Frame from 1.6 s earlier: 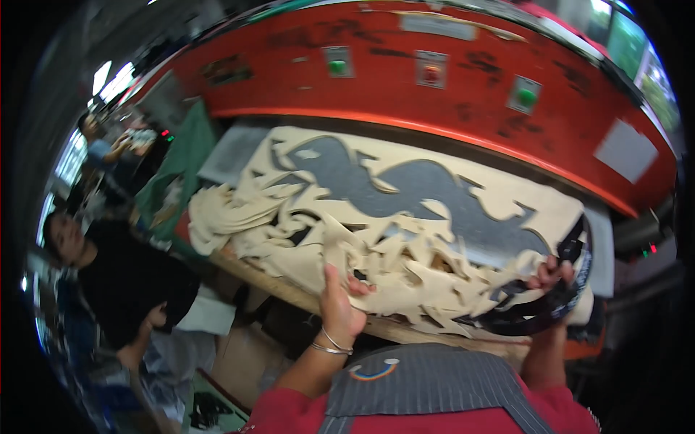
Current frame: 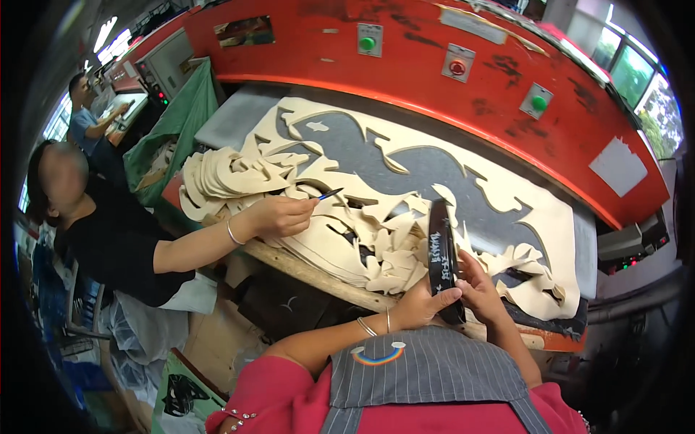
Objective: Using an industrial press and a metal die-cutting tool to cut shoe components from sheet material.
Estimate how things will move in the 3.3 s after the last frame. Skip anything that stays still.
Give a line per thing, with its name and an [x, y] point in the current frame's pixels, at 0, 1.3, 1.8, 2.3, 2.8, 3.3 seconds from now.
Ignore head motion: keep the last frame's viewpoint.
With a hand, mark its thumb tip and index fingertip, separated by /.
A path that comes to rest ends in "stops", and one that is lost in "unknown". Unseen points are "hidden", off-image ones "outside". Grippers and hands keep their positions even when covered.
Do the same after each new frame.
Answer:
black curved metal cutting die: [444, 260] [461, 265] [465, 265] [459, 260] [463, 265] [467, 265]
left hand: [459, 288]/[463, 270] [481, 309]/[474, 288] [470, 311]/[468, 290] [447, 303]/[446, 294] [454, 344]/[446, 345] outside
right hand: [458, 283]/[460, 252] [465, 303]/[463, 279] [474, 307]/[473, 284] [471, 290]/[461, 276] [468, 297]/[465, 287] [467, 286]/[472, 286]

